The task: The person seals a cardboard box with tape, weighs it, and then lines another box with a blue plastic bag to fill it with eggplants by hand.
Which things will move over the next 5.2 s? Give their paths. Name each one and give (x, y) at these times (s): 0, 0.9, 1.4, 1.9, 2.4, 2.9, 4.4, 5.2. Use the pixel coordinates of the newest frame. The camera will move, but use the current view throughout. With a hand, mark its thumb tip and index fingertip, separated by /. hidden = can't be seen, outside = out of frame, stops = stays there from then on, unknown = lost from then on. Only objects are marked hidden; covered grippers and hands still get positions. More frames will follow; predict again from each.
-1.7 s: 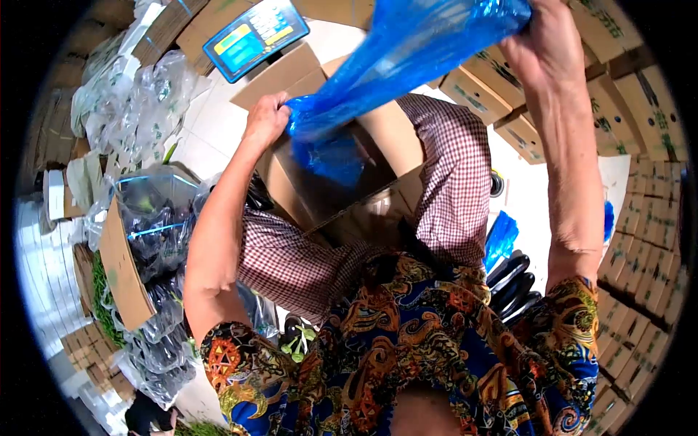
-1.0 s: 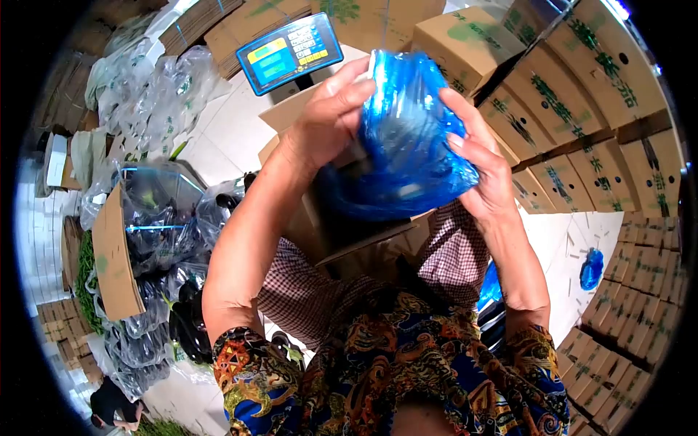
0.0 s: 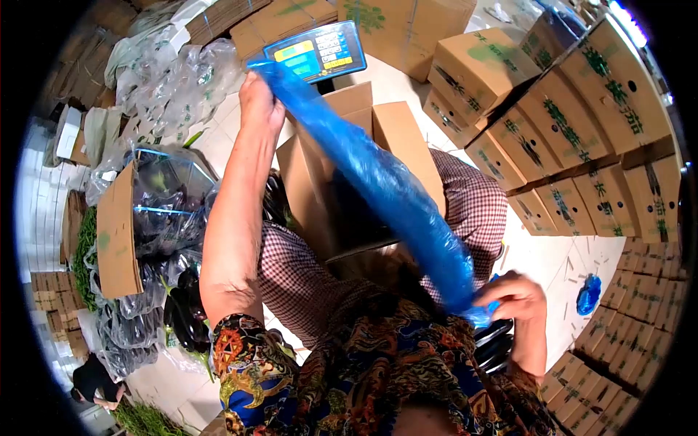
blue plastic bag: (376, 185) (400, 168) (404, 184) (391, 161) (366, 158) (342, 152) (350, 141) (349, 189)
left hand: (267, 65)/(272, 62) (391, 27)/(382, 31) (389, 96)/(380, 94) (337, 90)/(340, 81) (268, 140)/(272, 142) (263, 106)/(267, 111) (337, 176)/(341, 171) (327, 266)/(335, 249)
right hand: (496, 312)/(482, 298) (416, 53)/(396, 66) (407, 86)/(392, 84) (446, 96)/(429, 87) (467, 90)/(463, 97) (413, 78)/(423, 88) (401, 175)/(390, 165) (421, 203)/(415, 182)

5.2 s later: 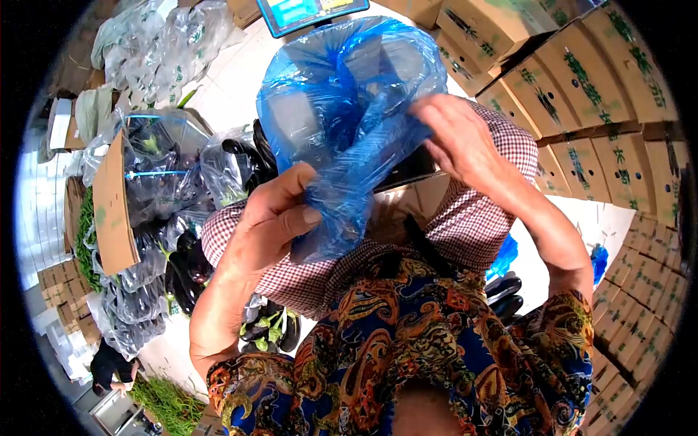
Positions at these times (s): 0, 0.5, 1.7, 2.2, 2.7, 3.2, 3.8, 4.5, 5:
blue plastic bag: (347, 120) (360, 127) (363, 128) (352, 127) (374, 122) (366, 122) (367, 118) (340, 115) (340, 121)
scarred plump eggplant: hidden hidden hidden (254, 130) (254, 130) (272, 137) (186, 160) (173, 157) (210, 222)
left hand: (321, 211)/(331, 191) (347, 229)/(361, 215) (336, 107)/(339, 107) (330, 167)/(332, 165) (252, 151)/(257, 143) (280, 142)/(260, 146) (169, 168)/(188, 143) (188, 164)/(156, 163) (223, 229)/(194, 225)
right hand: (434, 142)/(427, 116) (469, 193)/(465, 194) (392, 170)/(389, 165) (395, 147)/(383, 140) (364, 145)/(358, 129) (351, 147)/(348, 151) (361, 152)/(359, 144) (349, 149)/(340, 144) (359, 152)/(348, 146)

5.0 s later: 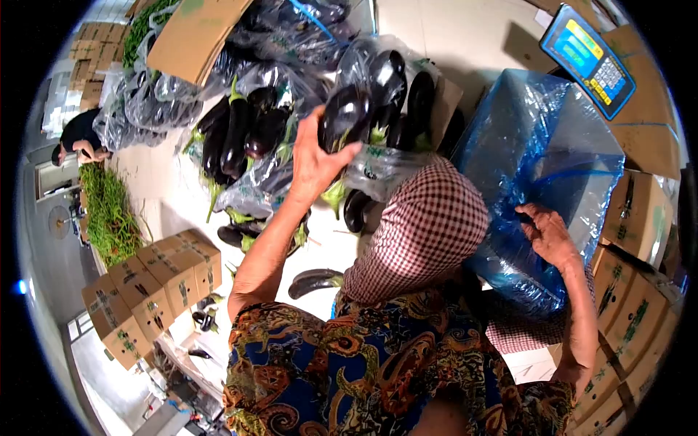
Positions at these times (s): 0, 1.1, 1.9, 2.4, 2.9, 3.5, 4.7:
scarred plump eggplant: (344, 125) hidden (330, 212) stops
glossy dark eggplant: (387, 82) (387, 82) (387, 82) (394, 72) (403, 93) (403, 49) (537, 181)
curved dark eggplant: hidden (399, 95) (399, 95) (399, 95) (399, 95) hidden (408, 75)
clear plastic bag: (382, 142) (376, 101) (378, 93) (424, 83) stops
left hand: (354, 147)/(322, 110) (380, 89)/(372, 73) (354, 89)/(352, 82) (404, 90)/(390, 61) (394, 89)/(387, 81) (394, 53)/(409, 55) (411, 92)/(415, 89)
right hand: (527, 225)/(523, 208) (516, 214)/(515, 200) (503, 216)/(502, 209) (504, 212)/(501, 211) (508, 195)/(514, 195) (518, 191)/(519, 181) (549, 196)/(549, 198)

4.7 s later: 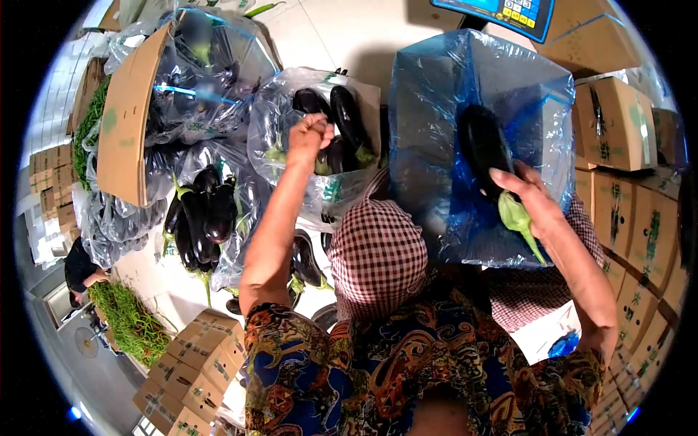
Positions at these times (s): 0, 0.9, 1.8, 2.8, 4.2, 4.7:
glossy dark eggplant: (485, 150) (465, 115) (504, 142) hidden hidden hidden
curved dark eggplant: (312, 107) (328, 104) (531, 48) (482, 125) stops
slender purple eggplant: (337, 155) hidden hidden (342, 166) (243, 213) (218, 210)
left hand: (323, 120)/(327, 115) (326, 112)/(329, 94) (523, 102)/(513, 60) (340, 210)/(328, 190) (250, 255)/(255, 247) (210, 260)/(224, 258)
right hand: (496, 170)/(505, 162) (450, 153)/(456, 148) (518, 99)/(537, 63) (479, 154)/(495, 147) (479, 184)/(476, 169) (488, 187)/(477, 171)

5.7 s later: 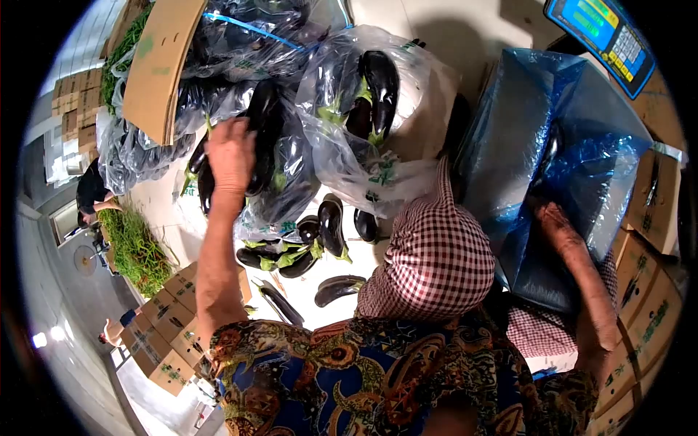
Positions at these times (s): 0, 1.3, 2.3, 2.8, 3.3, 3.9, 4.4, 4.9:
large streaked eggplant: (381, 89) (349, 29) (477, 160) (334, 199) (310, 231) hidden hidden (308, 237)
long purple eggplant: (359, 118) (359, 118) (359, 118) (359, 118) (359, 118) (362, 115) (391, 115) (343, 54)
left hand: (253, 132)/(246, 120) (285, 48)/(378, 40) (395, 278)/(380, 90) (336, 254)/(323, 205) (303, 257)/(294, 238) (376, 123)/(364, 102) (390, 127)/(381, 107) (276, 44)/(270, 22)
right hand: (545, 216)/(528, 204) (548, 216)/(548, 191) (495, 217)/(441, 143) (439, 213)/(428, 183) (499, 178)/(489, 163) (524, 194)/(517, 176) (533, 200)/(530, 185) (546, 191)/(544, 174)

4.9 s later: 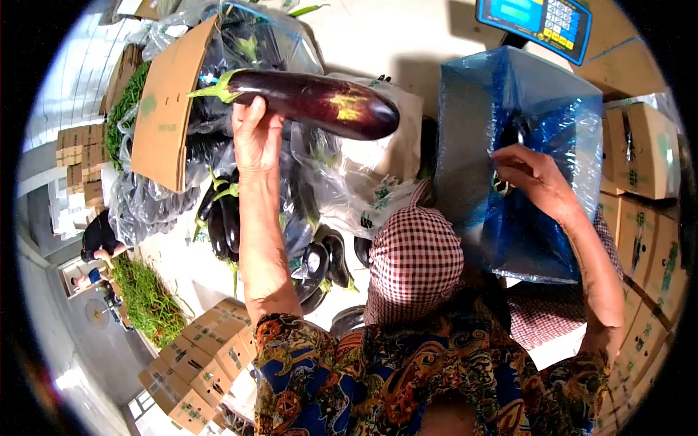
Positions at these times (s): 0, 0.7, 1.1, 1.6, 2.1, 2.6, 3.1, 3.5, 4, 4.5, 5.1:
long purple eggplant: (311, 101) (544, 177) (539, 193) (524, 172) (519, 189) (507, 177) (601, 256) (638, 351) (564, 373) (508, 376) hidden
left hand: (261, 101)/(254, 84) (438, 73)/(447, 80) (437, 126)/(442, 126) (430, 146)/(434, 144) (426, 164)/(430, 160) (410, 168)/(413, 168) (410, 152)/(411, 132) (636, 301)/(661, 294) (584, 347)/(586, 342) (585, 316)/(588, 306) (479, 129)/(478, 101)
right hand: (502, 173)/(499, 160) (530, 179)/(497, 140) (528, 198)/(528, 171) (512, 193)/(529, 170) (502, 176)/(497, 177) (488, 206)/(501, 172) (605, 268)/(575, 230) (645, 369)/(651, 319) (563, 364)/(556, 357) (498, 368)/(498, 380) (545, 351)/(544, 351)

